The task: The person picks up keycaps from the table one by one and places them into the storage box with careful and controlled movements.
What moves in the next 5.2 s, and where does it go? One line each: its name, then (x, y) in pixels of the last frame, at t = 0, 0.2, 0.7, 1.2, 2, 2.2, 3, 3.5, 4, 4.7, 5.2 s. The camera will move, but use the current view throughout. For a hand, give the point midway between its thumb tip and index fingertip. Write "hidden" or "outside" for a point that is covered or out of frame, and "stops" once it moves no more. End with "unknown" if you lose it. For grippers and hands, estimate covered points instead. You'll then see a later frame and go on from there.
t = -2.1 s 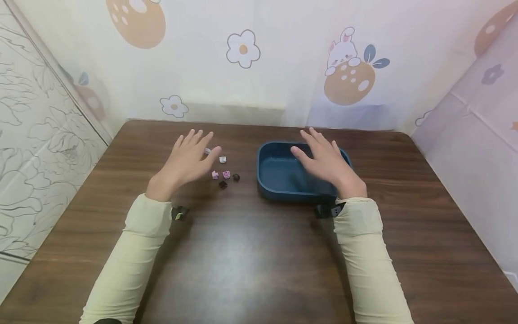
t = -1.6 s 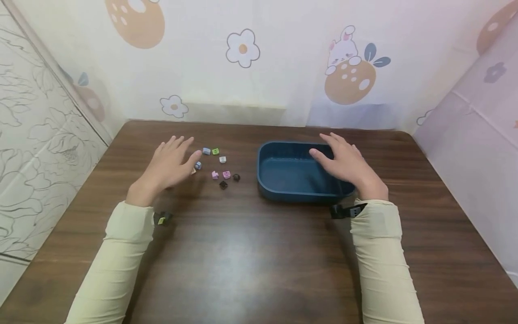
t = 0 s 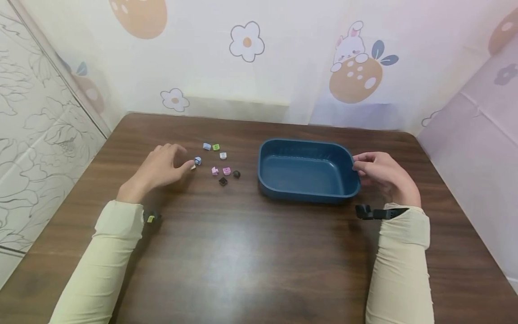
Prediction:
cream keycap: (193, 167) (192, 167) (191, 165) (191, 165) (192, 164) (192, 164) (192, 164) (192, 164) (195, 161) (207, 158) (219, 155)
left hand: (195, 157) (197, 161) (197, 165) (196, 166) (197, 166) (197, 166) (197, 167) (196, 167) (200, 165) (212, 161) (223, 157)

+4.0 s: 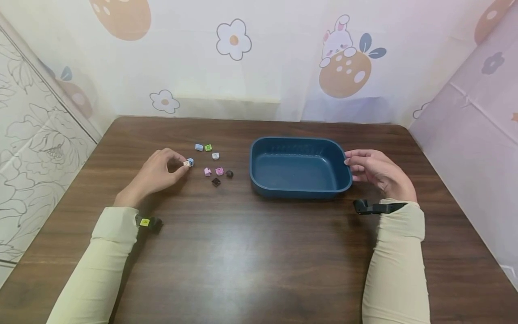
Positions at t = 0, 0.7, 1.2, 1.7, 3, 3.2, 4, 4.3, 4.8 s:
cream keycap: (186, 163) (198, 159) (209, 155) (217, 151) (235, 145) (236, 145) (248, 144) (251, 145) (257, 145)
left hand: (192, 166) (204, 162) (215, 158) (223, 156) (242, 149) (243, 149) (255, 148) (259, 148) (265, 149)

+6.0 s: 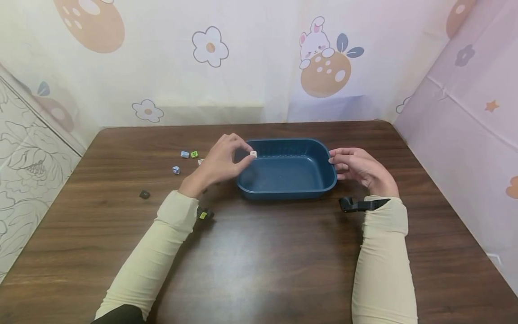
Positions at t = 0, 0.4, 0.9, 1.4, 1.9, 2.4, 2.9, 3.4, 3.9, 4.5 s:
cream keycap: (253, 154) (256, 156) (256, 170) stops
left hand: (261, 157) (263, 158) (263, 159) (263, 158) (254, 156) (246, 156) (235, 155) (223, 156) (215, 159) (210, 159)

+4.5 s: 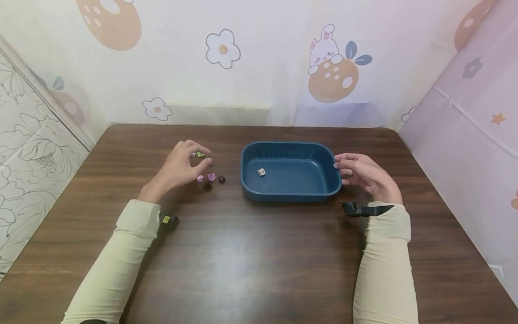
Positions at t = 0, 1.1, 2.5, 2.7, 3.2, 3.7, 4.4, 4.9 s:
left hand: (216, 159) (199, 158) (188, 166) (188, 167) stops

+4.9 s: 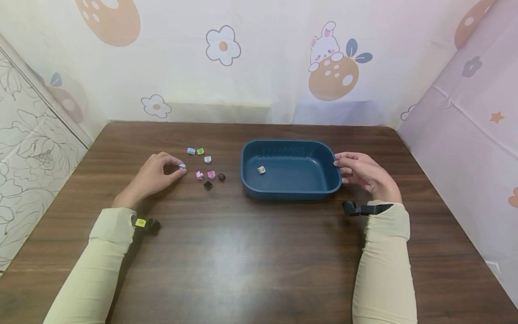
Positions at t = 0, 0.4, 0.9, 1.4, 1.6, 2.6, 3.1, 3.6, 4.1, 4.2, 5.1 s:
light blue keycap: (182, 166) (182, 166) (182, 166) (184, 165) (184, 165) (192, 161) (197, 159) (201, 155) (206, 156) (207, 157) (214, 155)
left hand: (189, 169) (190, 169) (189, 169) (191, 168) (192, 168) (200, 164) (205, 162) (209, 159) (214, 160) (215, 160) (223, 159)

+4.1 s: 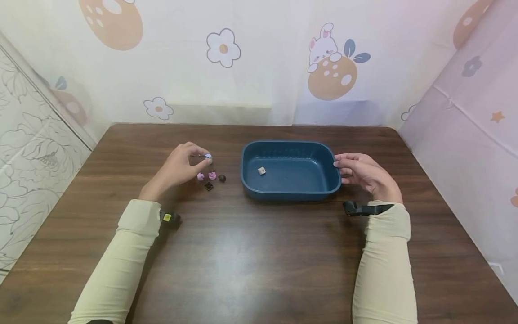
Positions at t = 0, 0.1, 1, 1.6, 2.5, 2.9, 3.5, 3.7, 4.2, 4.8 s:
light blue keycap: (208, 156) (209, 157) (216, 155) (224, 154) (229, 153) (232, 154) (233, 153) (234, 154) (237, 155) (240, 153)
left hand: (216, 160) (217, 160) (224, 159) (232, 157) (236, 157) (240, 157) (242, 157) (243, 158) (246, 158) (249, 156)

